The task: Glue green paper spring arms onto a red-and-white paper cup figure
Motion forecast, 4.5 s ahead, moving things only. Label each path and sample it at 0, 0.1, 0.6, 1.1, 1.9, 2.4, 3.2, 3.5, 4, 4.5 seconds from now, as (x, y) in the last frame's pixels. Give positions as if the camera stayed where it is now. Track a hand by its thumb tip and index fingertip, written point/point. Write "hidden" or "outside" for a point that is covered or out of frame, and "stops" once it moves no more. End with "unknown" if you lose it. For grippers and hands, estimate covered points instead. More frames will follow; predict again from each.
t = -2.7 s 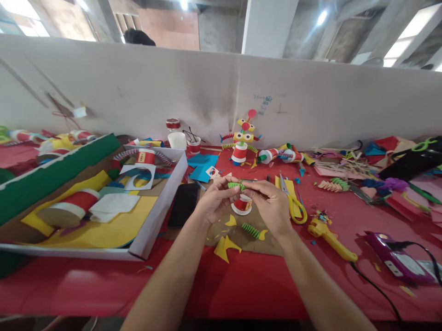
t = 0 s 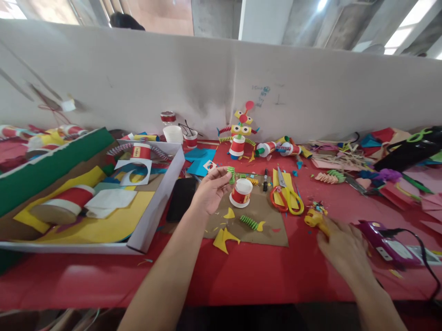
green paper spring: (231, 174) (233, 174) (235, 175) (244, 181) (246, 183) (244, 181) (213, 166) (217, 166) (218, 168) (233, 175)
yellow hot glue gun: (319, 221) (319, 220) (326, 219) (294, 205) (286, 202) (287, 205) (328, 226) stops
left hand: (233, 174)/(228, 171) (234, 174)/(229, 172) (239, 178)/(233, 176) (250, 186)/(241, 181) (253, 189)/(243, 184) (248, 185)/(240, 183) (216, 166)/(209, 165) (223, 169)/(216, 169) (222, 170)/(215, 170) (236, 178)/(229, 176)
right hand: (321, 229)/(318, 217) (325, 231)/(322, 220) (326, 224)/(325, 223) (282, 214)/(277, 217) (276, 211)/(271, 213) (280, 211)/(277, 209) (263, 219)/(252, 213) (235, 211)/(231, 209) (234, 209)/(226, 203) (258, 182)/(257, 181)

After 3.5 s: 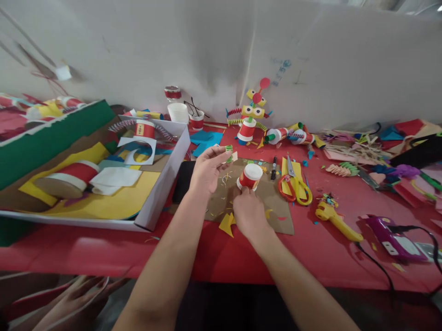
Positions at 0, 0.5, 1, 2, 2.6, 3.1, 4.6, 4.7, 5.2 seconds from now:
green paper spring: (228, 149) (228, 151) (243, 159) (254, 165) (255, 165) (255, 165) (249, 171) (249, 171) (217, 156)
yellow paper crescent: hidden hidden hidden (260, 171) (261, 170) (260, 171) (259, 170) (259, 170) (218, 146)
left hand: (234, 152)/(225, 152) (233, 153)/(224, 153) (248, 163)/(240, 161) (256, 170)/(251, 165) (255, 172)/(251, 166) (255, 171)/(253, 167) (248, 176)/(257, 171) (249, 175)/(255, 170) (221, 151)/(215, 153)
right hand: (242, 198)/(237, 195) (241, 196)/(233, 189) (271, 168)/(270, 168) (266, 176)/(263, 171) (266, 175)/(262, 170) (265, 174)/(261, 172) (257, 175)/(258, 172) (259, 175)/(260, 170) (263, 173)/(261, 169)

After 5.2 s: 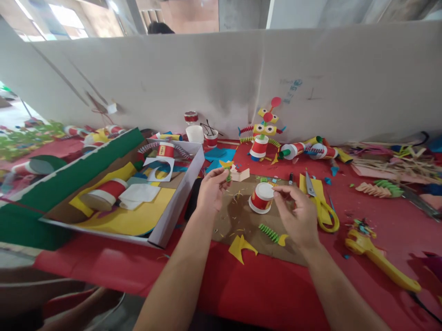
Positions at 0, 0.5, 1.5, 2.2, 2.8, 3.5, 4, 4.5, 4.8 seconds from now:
green paper spring: (228, 175) (263, 189) (268, 190) (266, 192) (272, 189) (270, 192) (277, 186) (295, 196) (319, 180)
yellow paper crescent: (228, 166) (267, 191) (270, 192) (268, 181) (267, 175) (266, 177) (278, 181) (313, 191) (338, 187)
left hand: (232, 170)/(226, 171) (262, 194)/(262, 188) (261, 192)/(266, 189) (263, 187)/(262, 181) (268, 187)/(264, 185) (265, 186)/(260, 183) (269, 190)/(261, 183) (284, 208)/(274, 188) (273, 234)/(277, 233)
right hand: (275, 193)/(274, 189) (268, 195)/(269, 191) (275, 192)/(271, 195) (276, 193)/(272, 185) (269, 200)/(278, 190) (283, 187)/(284, 188) (275, 197)/(279, 176) (288, 188)/(284, 182) (315, 182)/(316, 176)

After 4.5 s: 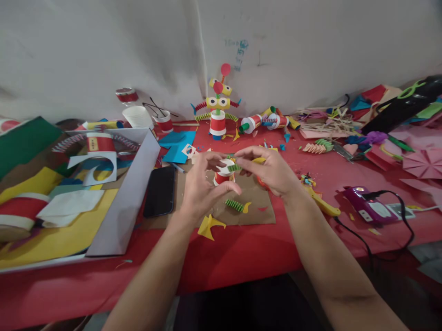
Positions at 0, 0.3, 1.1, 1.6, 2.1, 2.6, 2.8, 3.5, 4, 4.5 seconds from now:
green paper spring: (233, 167) (258, 148) (201, 168) (196, 193) hidden hidden hidden (176, 198) stops
green paper spring: (234, 204) (239, 207) (245, 161) (242, 165) (234, 177) (225, 171) (225, 168) (229, 173) stops
yellow hot glue gun: (320, 200) (320, 200) (320, 200) (320, 200) (320, 200) (306, 194) (308, 194) (284, 197) (276, 196) (281, 200)
yellow paper crescent: (260, 160) (281, 152) (204, 161) (202, 190) hidden hidden hidden hidden hidden hidden
left hand: (238, 182)/(225, 165) (236, 209)/(240, 206) (206, 172)/(205, 172) (198, 191)/(201, 184) (235, 184)/(238, 171) (232, 173)/(228, 168) (228, 172)/(226, 167) (231, 177)/(228, 172) (236, 180)/(228, 172) (236, 180)/(228, 173)
right hand: (238, 162)/(235, 157) (262, 151)/(264, 145) (245, 164)/(243, 159) (240, 171)/(241, 163) (237, 188)/(240, 171) (312, 203)/(310, 190) (313, 202)/(310, 192) (272, 207)/(266, 203) (265, 207)/(262, 206) (267, 208)/(263, 202)

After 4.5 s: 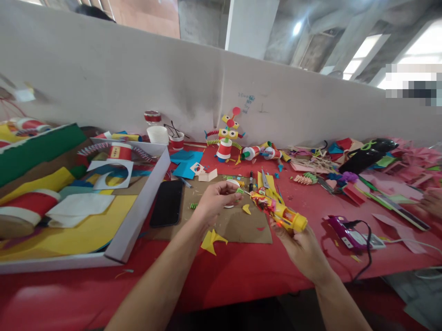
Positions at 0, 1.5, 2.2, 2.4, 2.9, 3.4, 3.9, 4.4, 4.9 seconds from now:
green paper spring: (240, 190) (239, 191) (239, 192) (238, 191) (237, 191) (233, 185) (230, 181) (238, 187) (261, 188)
yellow hot glue gun: (283, 214) (278, 215) (275, 212) (275, 210) (276, 207) (297, 208) (307, 222) stops
left hand: (246, 196)/(239, 190) (244, 196)/(239, 191) (242, 197)/(240, 193) (241, 196)/(240, 191) (241, 195)/(239, 191) (239, 188)/(234, 183) (231, 185)/(229, 178) (236, 188)/(235, 178) (228, 180)/(224, 175)
right hand: (271, 222)/(266, 218) (269, 224)/(264, 215) (267, 222)/(263, 214) (266, 219)/(261, 213) (266, 217)/(261, 211) (296, 215)/(298, 214) (282, 216)/(278, 207) (238, 196)/(240, 185) (258, 195)/(256, 193)

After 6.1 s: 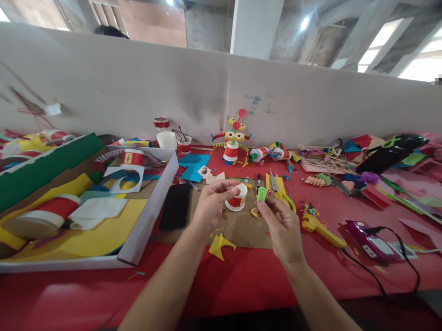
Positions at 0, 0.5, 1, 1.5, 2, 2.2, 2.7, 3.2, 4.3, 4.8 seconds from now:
green paper spring: (262, 194) (258, 196) (235, 186) (231, 186) (234, 185) (237, 186) (241, 189) stops
yellow paper crescent: (254, 212) (255, 212) (255, 212) (257, 202) (250, 186) (251, 189) (251, 193) (249, 193) stops
left hand: (241, 188)/(238, 184) (258, 201)/(260, 193) (234, 184)/(233, 182) (233, 185)/(231, 183) (237, 186)/(237, 182) (241, 187)/(240, 184) (244, 191)/(243, 186) stops
right hand: (260, 203)/(257, 198) (256, 204)/(255, 197) (263, 210)/(260, 209) (259, 202)/(259, 203) (249, 188)/(251, 183) (249, 190)/(251, 187) (252, 189)/(249, 191) (253, 191)/(249, 190) (251, 194)/(248, 192) (251, 195)/(247, 193)

